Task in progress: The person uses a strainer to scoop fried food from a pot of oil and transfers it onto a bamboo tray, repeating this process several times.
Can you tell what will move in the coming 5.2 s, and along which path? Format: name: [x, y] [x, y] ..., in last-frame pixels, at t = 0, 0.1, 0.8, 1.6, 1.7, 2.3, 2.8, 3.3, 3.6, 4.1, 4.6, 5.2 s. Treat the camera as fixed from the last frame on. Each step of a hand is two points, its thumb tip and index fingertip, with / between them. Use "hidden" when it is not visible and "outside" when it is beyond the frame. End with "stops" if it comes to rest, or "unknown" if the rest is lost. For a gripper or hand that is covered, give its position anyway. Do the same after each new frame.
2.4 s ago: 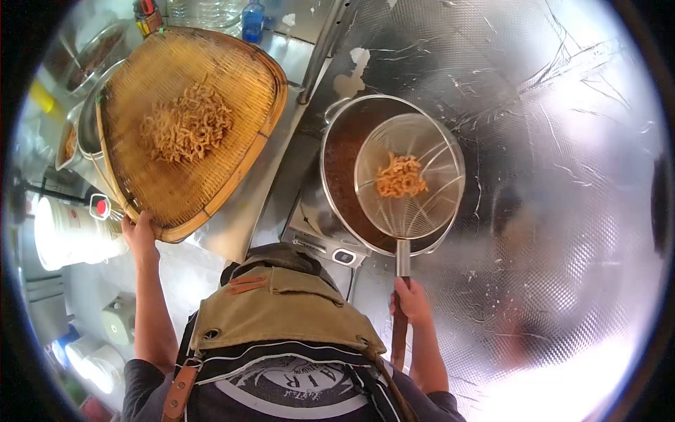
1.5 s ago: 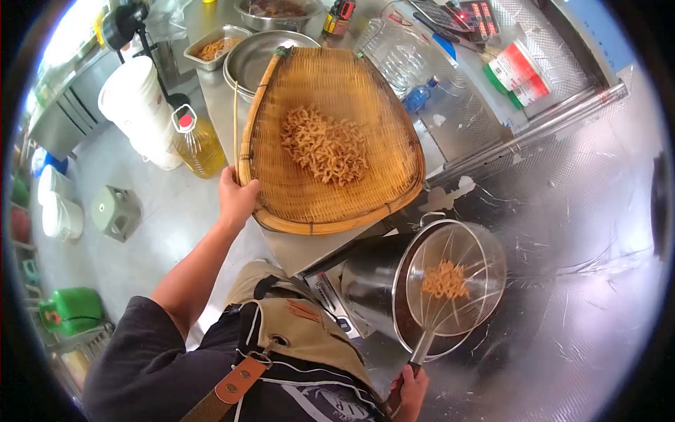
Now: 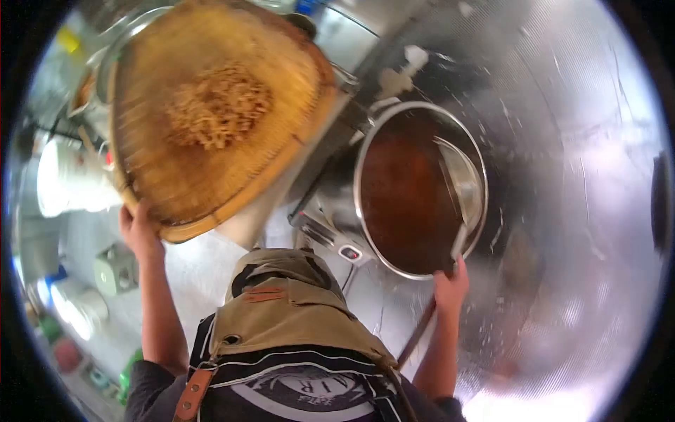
wire strainer with wooden handle: [462, 195] [445, 182] [383, 187] [394, 159] [394, 158] [403, 207] [390, 188] [414, 187] [457, 190] [449, 213] [431, 214] [340, 20]
wooden chopsticks: [97, 158] [100, 163] [101, 168] [103, 165] [102, 166] [102, 172] [105, 170] [100, 168] stops
right hand: [440, 273]/[454, 254] [434, 249]/[449, 234] [397, 239]/[404, 216] [430, 197]/[432, 179] [437, 193]/[438, 179] [421, 238]/[426, 245] [425, 242]/[434, 244] [437, 265]/[443, 275] [445, 290]/[446, 306] [408, 307]/[406, 316] [399, 311]/[398, 317] [358, 260]/[364, 259]

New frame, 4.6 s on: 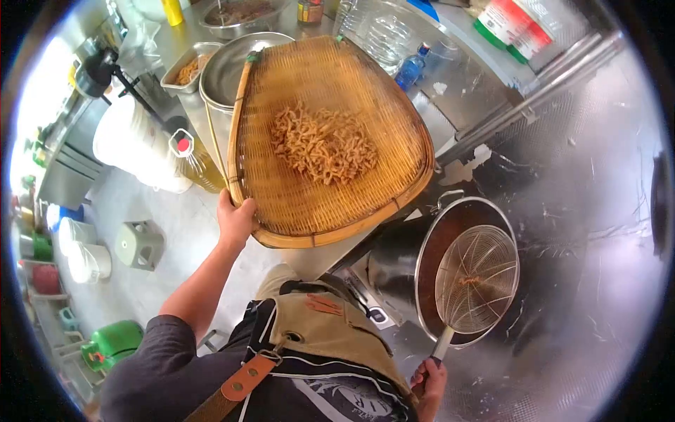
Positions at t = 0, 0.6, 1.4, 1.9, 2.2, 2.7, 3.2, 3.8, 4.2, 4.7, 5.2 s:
wire strainer with wooden handle: [475, 284] [466, 126] [490, 259] [446, 246] [437, 266] [463, 243] [462, 253] [445, 271] [450, 257] [474, 261] [438, 239]
left hand: [249, 198]/[243, 191] [250, 200]/[242, 193] [249, 201]/[242, 197] [248, 203]/[240, 196] [246, 198]/[244, 190] [241, 197]/[241, 190] [237, 206]/[237, 195] [242, 201]/[242, 197] [237, 199]/[236, 196] [239, 198]/[238, 191] [232, 201]/[231, 189]
right hand: [429, 361]/[426, 366] [435, 294]/[437, 296] [469, 317]/[469, 317] [439, 274]/[443, 268] [446, 315]/[451, 303] [478, 297]/[488, 279] [484, 297]/[486, 292] [438, 306]/[444, 310] [465, 323]/[470, 326] [498, 322]/[504, 303] [480, 259]/[480, 247]

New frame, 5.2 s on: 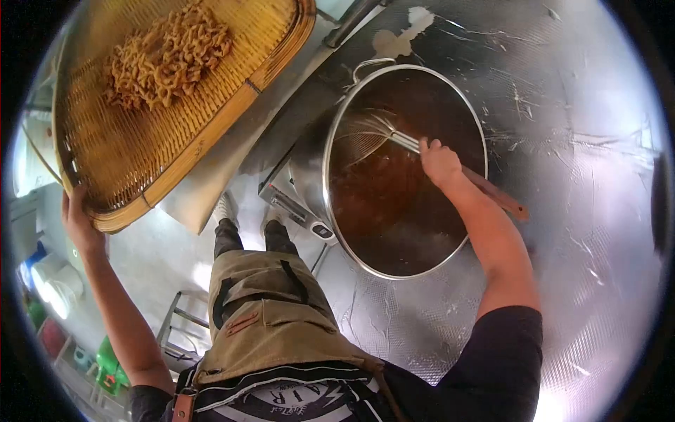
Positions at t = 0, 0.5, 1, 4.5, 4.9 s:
wire strainer with wooden handle: [369, 134] [399, 179] [368, 160] [389, 153] [401, 176]
right hand: [433, 158]/[430, 141] [418, 233]/[425, 237] [389, 221]/[397, 224] [354, 258]/[344, 274] [348, 270]/[345, 275]

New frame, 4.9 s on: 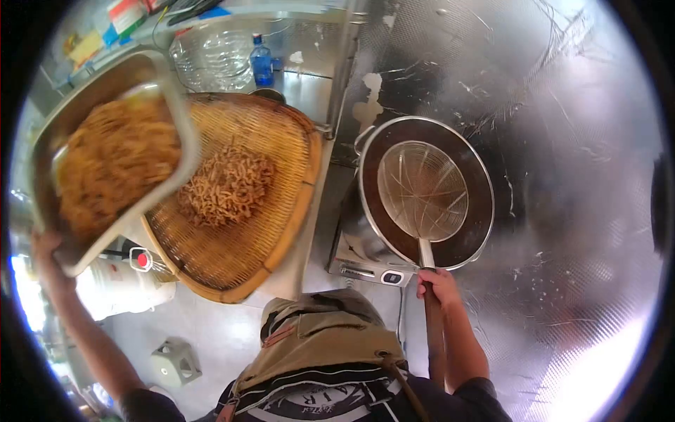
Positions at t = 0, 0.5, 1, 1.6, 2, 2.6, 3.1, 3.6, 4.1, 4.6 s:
wire strainer with wooden handle: [423, 196] [467, 201] [469, 202] [445, 204] [442, 204] [471, 186] [458, 184] [458, 196] [469, 197] [466, 191]
rectangular steel pan: [114, 160] [466, 177] [453, 170] [416, 167] [414, 177] [411, 165] [422, 168] [423, 166] [454, 139] [473, 156]
wooden chopsticks: hidden [476, 218] [454, 134] [401, 101] [408, 114] [414, 106] [442, 110] [449, 109] [475, 179] [472, 215]
left hand: [54, 241]/[49, 228] [439, 193]/[442, 195] [427, 169]/[423, 167] [389, 163]/[383, 164] [390, 172]/[383, 172] [395, 154]/[387, 153] [413, 151]/[409, 145] [417, 144]/[411, 136] [439, 156]/[442, 154] [452, 171]/[455, 174]
right hand: [423, 272]/[423, 277] [462, 280]/[463, 282] [465, 271]/[466, 273] [450, 242]/[451, 246] [451, 240]/[451, 243] [490, 279]/[493, 254] [485, 280]/[488, 253] [488, 290]/[487, 263] [480, 270]/[475, 259] [472, 253]/[465, 243]

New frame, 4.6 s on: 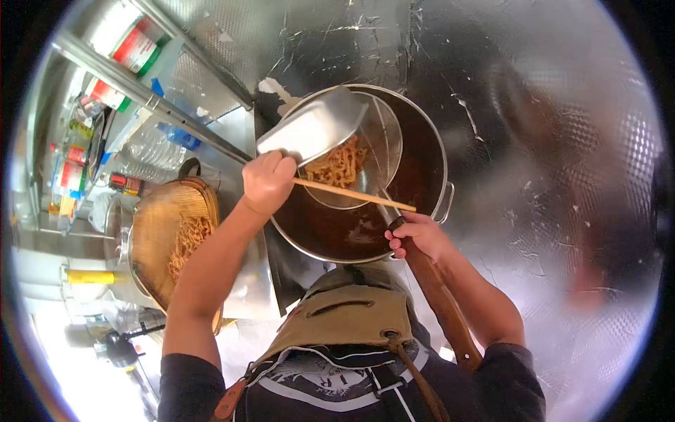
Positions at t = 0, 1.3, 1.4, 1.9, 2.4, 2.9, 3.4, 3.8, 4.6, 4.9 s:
wire strainer with wooden handle: [356, 160] [331, 156] [324, 157] [337, 173] [355, 175] [334, 181] stops
rectangular steel pan: [313, 129] [210, 153] [206, 155] [187, 201] [189, 235] [202, 243] [201, 247] [194, 262] [193, 273] [189, 276]
wooden chopsticks: [354, 195] [124, 183] [120, 188] [111, 261] [119, 299] [133, 301] [137, 301] [137, 317] [138, 333] [139, 333]
left hand: [294, 165]/[290, 169] [180, 197]/[178, 198] [178, 201]/[176, 194] [167, 254]/[161, 244] [173, 288]/[165, 277] [185, 294]/[179, 284] [189, 295]/[182, 287] [186, 310]/[179, 301] [188, 322]/[179, 313] [185, 322]/[177, 313]
right hand: [396, 233]/[389, 220] [400, 257]/[397, 247] [393, 246]/[391, 239] [378, 209]/[381, 213] [394, 216]/[395, 213] [378, 222]/[387, 221] [383, 216]/[395, 209] [383, 218]/[391, 216] [387, 213]/[394, 211] [395, 215]/[403, 211]

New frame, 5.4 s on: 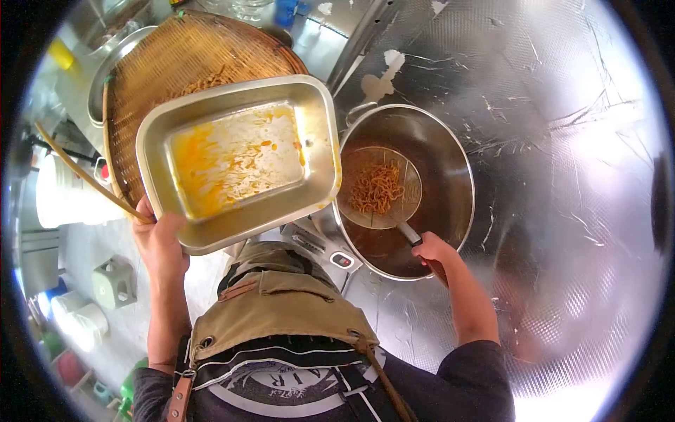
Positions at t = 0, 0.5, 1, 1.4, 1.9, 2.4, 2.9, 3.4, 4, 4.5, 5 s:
rectangular steel pan: [238, 162] [221, 174] [234, 165] [234, 167] [220, 162] [222, 162] [222, 163] [225, 160] [239, 162] [231, 159] [227, 163]
wooden chopsticks: [86, 178] [80, 216] [81, 199] [84, 200] [77, 213] [78, 212] [83, 213] [79, 208] [80, 194] [74, 213] [71, 197]
left hand: [175, 218]/[171, 187] [167, 237]/[161, 210] [170, 225]/[166, 198] [170, 224]/[165, 199] [157, 227]/[154, 209] [159, 225]/[155, 208] [158, 223]/[155, 200] [160, 224]/[155, 202] [168, 221]/[163, 199] [166, 230]/[160, 213] [156, 229]/[154, 194]
right hand: [415, 252]/[422, 253] [407, 248]/[416, 250] [414, 248]/[420, 249] [424, 247]/[432, 243] [410, 242]/[417, 245] [403, 245]/[414, 246] [413, 253]/[423, 255] [403, 241]/[413, 242] [412, 254]/[422, 256] [401, 239]/[410, 241] [411, 250]/[420, 253]

